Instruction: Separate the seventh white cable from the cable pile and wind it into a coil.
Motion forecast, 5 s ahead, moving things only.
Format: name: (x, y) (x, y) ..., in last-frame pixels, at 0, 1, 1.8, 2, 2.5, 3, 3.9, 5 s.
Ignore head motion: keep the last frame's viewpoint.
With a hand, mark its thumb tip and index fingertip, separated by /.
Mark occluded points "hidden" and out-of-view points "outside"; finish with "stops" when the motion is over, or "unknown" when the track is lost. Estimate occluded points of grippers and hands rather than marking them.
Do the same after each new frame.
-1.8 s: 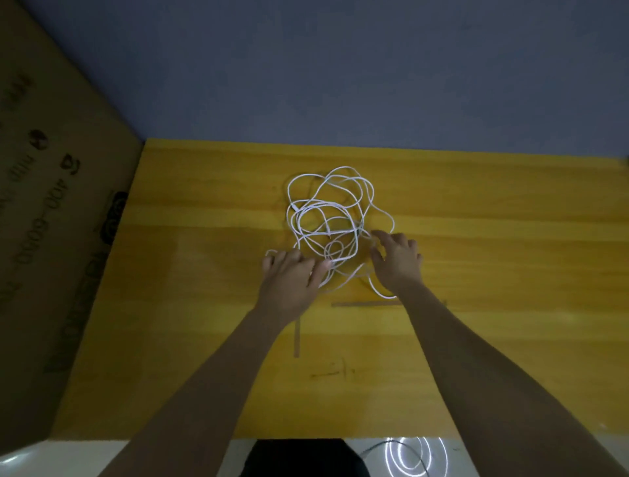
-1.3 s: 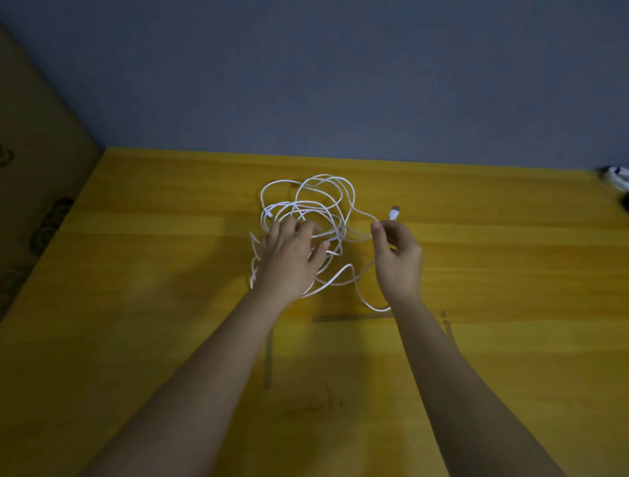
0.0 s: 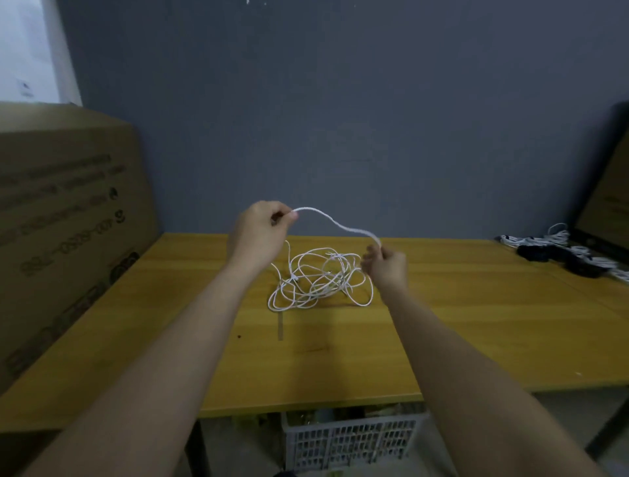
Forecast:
white cable: (334, 222) (308, 249) (297, 236) (306, 228) (286, 223) (284, 217) (304, 211) (288, 230)
tangled pile of white cables: (319, 278) (319, 278) (319, 278) (319, 278) (319, 278) (319, 278) (317, 278) (339, 250)
left hand: (294, 208)/(294, 213) (291, 222)/(293, 219) (289, 224)/(298, 240) (303, 229)/(307, 248) (276, 209)/(281, 211) (287, 217)/(292, 221) (288, 220)/(287, 235) (291, 212)/(298, 219)
right hand: (372, 247)/(363, 258) (310, 240)/(308, 241) (302, 228)/(309, 229) (310, 223)/(306, 224) (297, 245)/(291, 245) (286, 257)/(281, 261) (328, 211)/(325, 215) (297, 256)/(296, 259)

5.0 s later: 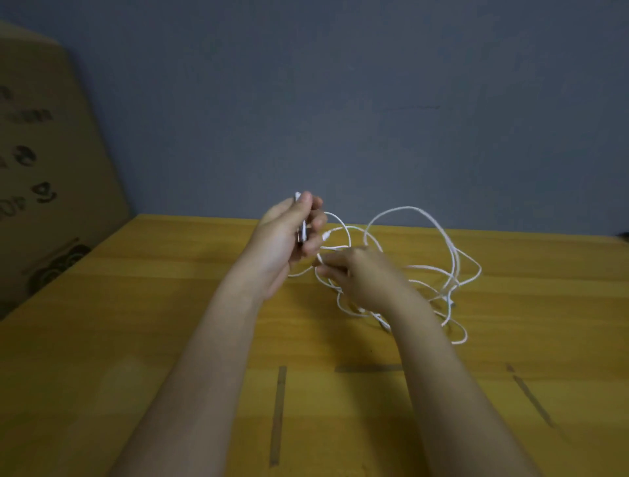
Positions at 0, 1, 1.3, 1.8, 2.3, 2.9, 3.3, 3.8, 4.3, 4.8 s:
white cable: (302, 224) (300, 216) (279, 197) (291, 201) (293, 203) (298, 230) (308, 237) (272, 208) (295, 203) (263, 209)
tangled pile of white cables: (403, 275) (372, 305) (376, 302) (393, 258) (399, 269) (404, 289) (402, 285) (440, 294) (412, 314) (417, 339)
left hand: (308, 192)/(320, 207) (312, 208)/(314, 235) (270, 184)/(282, 207) (298, 191)/(307, 221) (308, 187)/(312, 211) (313, 239)/(304, 249) (327, 235)/(316, 256) (283, 197)/(288, 223) (308, 190)/(321, 214) (289, 204)/(289, 188)
right hand: (317, 268)/(317, 272) (341, 245)/(343, 233) (347, 255)/(351, 237) (350, 246)/(353, 212) (310, 262)/(311, 266) (325, 263)/(321, 252) (342, 262)/(352, 251) (358, 245)/(367, 241) (380, 230)/(372, 216) (314, 316)/(291, 307)

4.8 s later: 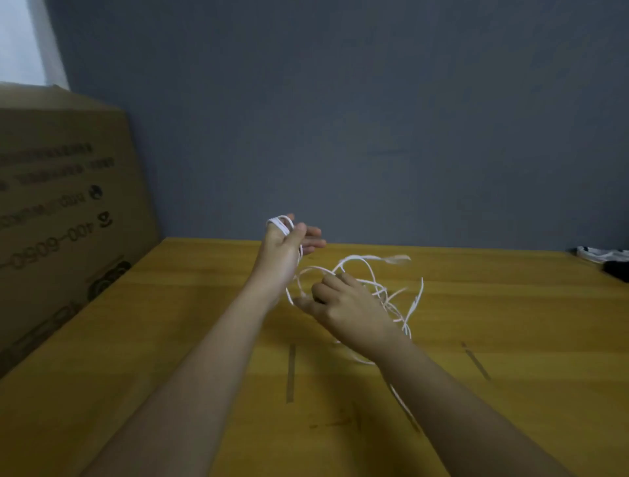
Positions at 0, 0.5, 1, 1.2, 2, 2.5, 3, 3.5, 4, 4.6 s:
white cable: (281, 227) (311, 257) (335, 287) (331, 252) (348, 206) (351, 210) (292, 174) (300, 235) (249, 259) (252, 311)
tangled pile of white cables: (378, 300) (379, 330) (381, 324) (380, 322) (380, 313) (361, 333) (400, 228) (367, 274) (333, 285) (338, 302)
left hand: (298, 223)/(298, 213) (335, 272)/(326, 272) (355, 289)/(327, 294) (345, 244)/(323, 263) (363, 198)/(346, 220) (370, 201)/(359, 225) (303, 160)/(309, 185) (313, 230)/(314, 253) (262, 248)/(272, 265) (269, 300)/(277, 321)
right hand: (316, 299)/(299, 295) (361, 307)/(351, 276) (368, 307)/(379, 295) (400, 284)/(406, 306) (443, 206)/(431, 197) (347, 271)/(349, 258) (403, 199)/(399, 198) (363, 279)/(364, 262) (386, 311)/(372, 307) (322, 350)/(323, 328)

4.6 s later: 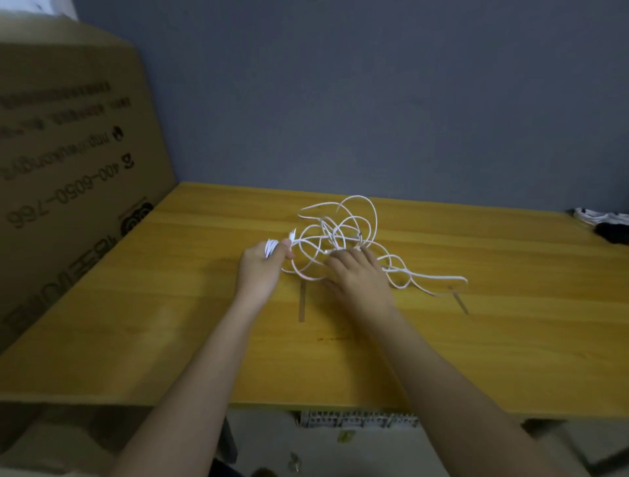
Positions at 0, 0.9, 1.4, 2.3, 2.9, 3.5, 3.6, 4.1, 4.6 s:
white cable: (271, 248) (275, 243) (315, 189) (333, 200) (339, 226) (339, 77) (343, 121) (342, 166) (349, 188)
tangled pile of white cables: (346, 244) (340, 255) (341, 236) (358, 271) (356, 273) (370, 202) (350, 228) (340, 254) (362, 270)
left hand: (285, 240)/(293, 257) (292, 233)/(297, 253) (332, 178)/(332, 206) (347, 195)/(351, 195) (364, 257)/(344, 248) (358, 90)/(347, 103) (364, 132)/(353, 140) (363, 169)/(359, 180) (366, 197)/(366, 193)
right hand: (329, 285)/(331, 267) (370, 273)/(362, 263) (380, 151)/(376, 157) (344, 285)/(338, 253) (369, 280)/(384, 270) (468, 95)/(468, 110) (424, 147)/(423, 155) (376, 238)/(376, 244) (366, 217)/(359, 220)

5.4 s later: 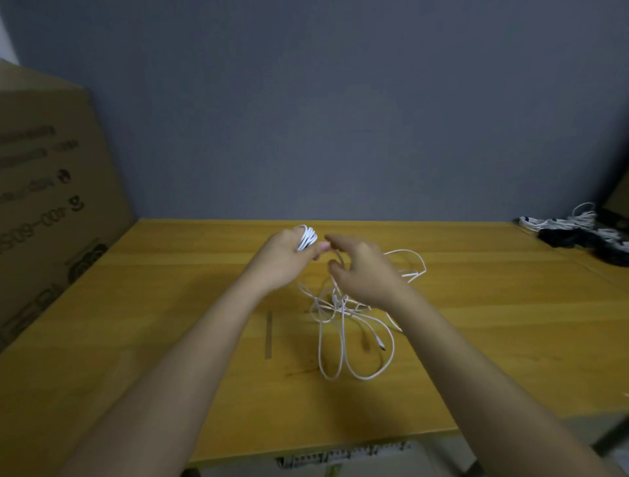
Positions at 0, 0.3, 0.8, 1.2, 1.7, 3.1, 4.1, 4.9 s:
white cable: (308, 237) (300, 222) (273, 219) (283, 186) (280, 195) (293, 249) (333, 183) (317, 124)
tangled pile of white cables: (352, 315) (359, 311) (381, 310) (382, 303) (298, 239) (301, 292) (353, 180) (403, 228)
left hand: (327, 241)/(314, 257) (322, 220)/(308, 241) (287, 214)/(283, 236) (297, 178)/(287, 202) (303, 198)/(291, 205) (322, 263)/(294, 267) (355, 179)/(336, 202) (330, 111)/(331, 141)
right hand: (331, 259)/(321, 240) (335, 261)/(334, 279) (330, 267)/(333, 252) (355, 188)/(348, 187) (343, 182)/(332, 195) (328, 266)/(320, 260) (370, 203)/(374, 221) (392, 164)/(399, 179)

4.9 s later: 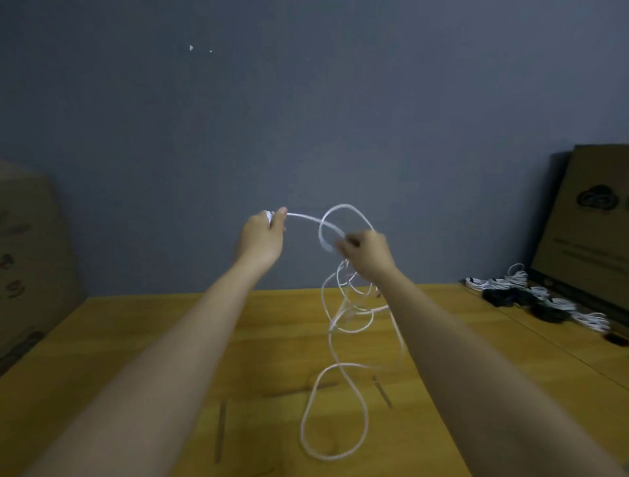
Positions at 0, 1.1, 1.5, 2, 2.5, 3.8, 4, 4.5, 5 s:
white cable: (270, 216) (287, 187) (277, 186) (301, 202) (293, 222) (321, 228) (319, 225) (291, 229) (317, 272)
tangled pile of white cables: (351, 310) (343, 224) (353, 240) (366, 226) (327, 286) (342, 264) (341, 244) (337, 278) (351, 291)
left hand: (281, 207)/(282, 234) (293, 202)/(286, 199) (284, 200)/(283, 189) (309, 168)/(294, 183) (310, 225)/(298, 235) (327, 208)/(330, 213) (323, 193)/(321, 206) (309, 226)/(303, 231) (330, 283)/(322, 271)
right hand: (340, 247)/(347, 261) (369, 177)/(370, 185) (386, 199)/(390, 206) (349, 188)/(347, 196) (305, 277)/(306, 291) (326, 254)/(319, 258) (344, 232)/(339, 236) (313, 275)/(307, 279) (329, 292)/(335, 298)

